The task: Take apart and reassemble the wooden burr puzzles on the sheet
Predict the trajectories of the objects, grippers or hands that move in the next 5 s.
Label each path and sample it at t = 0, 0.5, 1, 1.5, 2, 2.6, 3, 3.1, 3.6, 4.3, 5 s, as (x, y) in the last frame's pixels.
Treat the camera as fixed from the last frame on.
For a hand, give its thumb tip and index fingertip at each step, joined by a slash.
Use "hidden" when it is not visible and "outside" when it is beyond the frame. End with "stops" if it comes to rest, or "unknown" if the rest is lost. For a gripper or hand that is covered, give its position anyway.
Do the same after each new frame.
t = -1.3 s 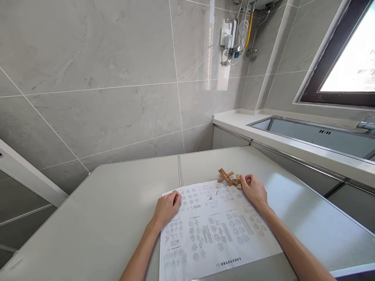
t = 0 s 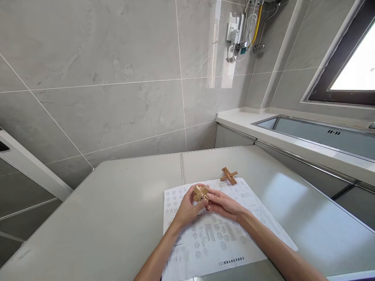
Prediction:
light wooden burr puzzle: (200, 193) (199, 191) (199, 196) (203, 202) (202, 197) (202, 204) (202, 205) (202, 203) (201, 197) (203, 202) (203, 195)
left hand: (208, 199)/(206, 186) (206, 196)/(199, 180) (207, 203)/(202, 184) (211, 213)/(211, 191) (210, 202)/(205, 186) (211, 214)/(211, 200) (212, 215)/(210, 201) (212, 212)/(209, 198) (211, 202)/(204, 187) (212, 211)/(211, 198) (209, 204)/(205, 184)
right hand: (208, 195)/(201, 194) (205, 195)/(202, 189) (206, 198)/(205, 201) (204, 213)/(207, 220) (201, 205)/(199, 199) (204, 213)/(206, 222) (203, 215)/(208, 223) (203, 212)/(207, 220) (202, 204)/(201, 204) (206, 210)/(207, 218) (202, 202)/(208, 212)

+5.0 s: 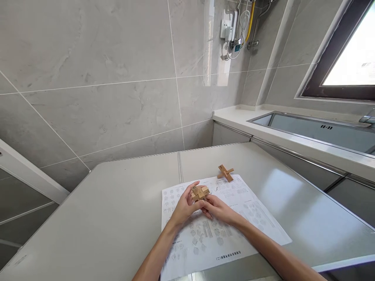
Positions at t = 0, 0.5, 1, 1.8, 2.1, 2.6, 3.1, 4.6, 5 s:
light wooden burr puzzle: (200, 193) (199, 193) (199, 194) (200, 190) (201, 189) (199, 190) (190, 196) (177, 189) (179, 189)
left hand: (206, 202)/(202, 182) (209, 204)/(203, 185) (210, 205)/(201, 185) (189, 184)/(182, 178) (185, 191)/(178, 183) (190, 187)/(189, 180) (201, 193)/(200, 197) (171, 187)/(166, 182) (181, 192)/(173, 182)
right hand: (198, 200)/(205, 210) (200, 206)/(205, 209) (203, 207)/(205, 207) (199, 195)/(206, 203) (200, 193)/(207, 202) (199, 196)/(205, 202) (199, 202)/(202, 207) (200, 198)/(198, 197) (200, 199)/(198, 199)

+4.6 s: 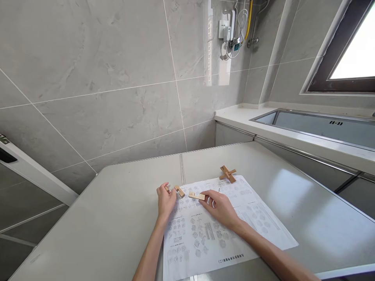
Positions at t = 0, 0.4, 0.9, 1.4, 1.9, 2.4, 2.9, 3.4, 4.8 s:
light wooden burr puzzle: (179, 191) (181, 191) (186, 192) (195, 200) (198, 200) (196, 200) (192, 197) (176, 191) (173, 193)
left hand: (173, 189)/(169, 184) (183, 194)/(175, 184) (190, 198)/(186, 186) (199, 208)/(197, 188) (204, 207)/(200, 190) (202, 206)/(200, 191) (197, 200)/(194, 188) (181, 192)/(176, 186) (201, 204)/(206, 197)
right hand: (201, 200)/(200, 199) (201, 201)/(200, 201) (204, 198)/(205, 199) (206, 198)/(209, 201) (203, 201)/(203, 201) (203, 202)/(201, 202) (203, 202)/(201, 198) (204, 203)/(201, 201) (214, 190)/(214, 180)

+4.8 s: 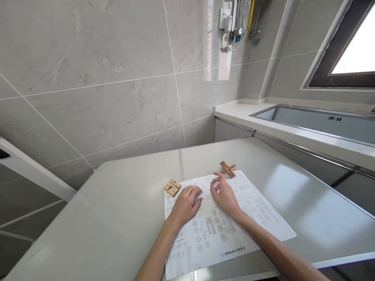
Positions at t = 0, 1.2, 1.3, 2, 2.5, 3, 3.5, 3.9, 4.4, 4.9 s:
darker wooden cross puzzle: (227, 169) (220, 168) (217, 170) (201, 192) (200, 194) (199, 195) (199, 195) (200, 195) (201, 194) (194, 187)
left hand: (200, 199)/(205, 192) (200, 198)/(204, 198) (200, 198)/(204, 198) (208, 205)/(197, 180) (209, 206)/(199, 181) (210, 207)/(199, 182) (210, 208)/(200, 183) (212, 211)/(201, 184) (212, 211)/(197, 181) (184, 181)/(194, 181)
right hand: (213, 185)/(213, 175) (220, 176)/(220, 170) (220, 173)/(219, 173) (206, 182)/(213, 192) (205, 185)/(208, 190) (204, 187)/(206, 191) (203, 187)/(205, 192) (204, 186)/(207, 191) (207, 181)/(209, 188) (208, 184)/(212, 186)

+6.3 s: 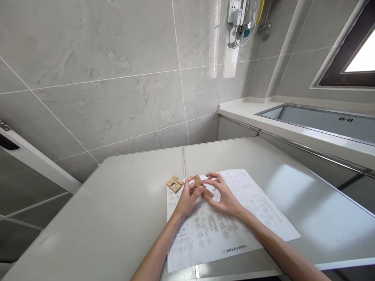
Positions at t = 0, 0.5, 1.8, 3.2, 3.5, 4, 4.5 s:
left hand: (201, 185)/(197, 178) (206, 192)/(200, 179) (204, 185)/(205, 181) (203, 185)/(207, 185) (202, 186)/(206, 185) (202, 186)/(204, 185) (199, 181)/(196, 189)
right hand: (208, 194)/(201, 183) (205, 192)/(201, 185) (210, 180)/(208, 181) (209, 183)/(207, 193) (209, 184)/(209, 194) (209, 183)/(213, 194) (215, 177)/(214, 183)

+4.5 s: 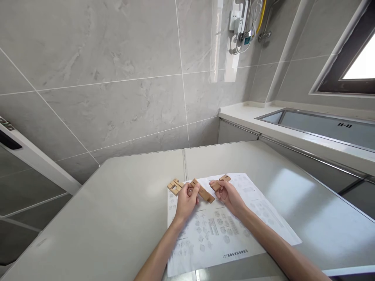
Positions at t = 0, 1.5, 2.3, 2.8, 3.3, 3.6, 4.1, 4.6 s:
darker wooden cross puzzle: (203, 191) (204, 196) (208, 201) (206, 203) (191, 206) (187, 206) (180, 204) (180, 204)
left hand: (200, 184)/(198, 192) (194, 192)/(193, 204) (217, 215)/(210, 188) (211, 211)/(212, 190) (177, 177)/(179, 176) (160, 176)/(164, 178) stops
right hand: (216, 179)/(215, 186) (212, 187)/(211, 186) (211, 190)/(209, 192) (209, 193)/(207, 196) (204, 203)/(201, 206) (203, 209)/(197, 211) (203, 208)/(197, 210) (204, 203)/(200, 207)

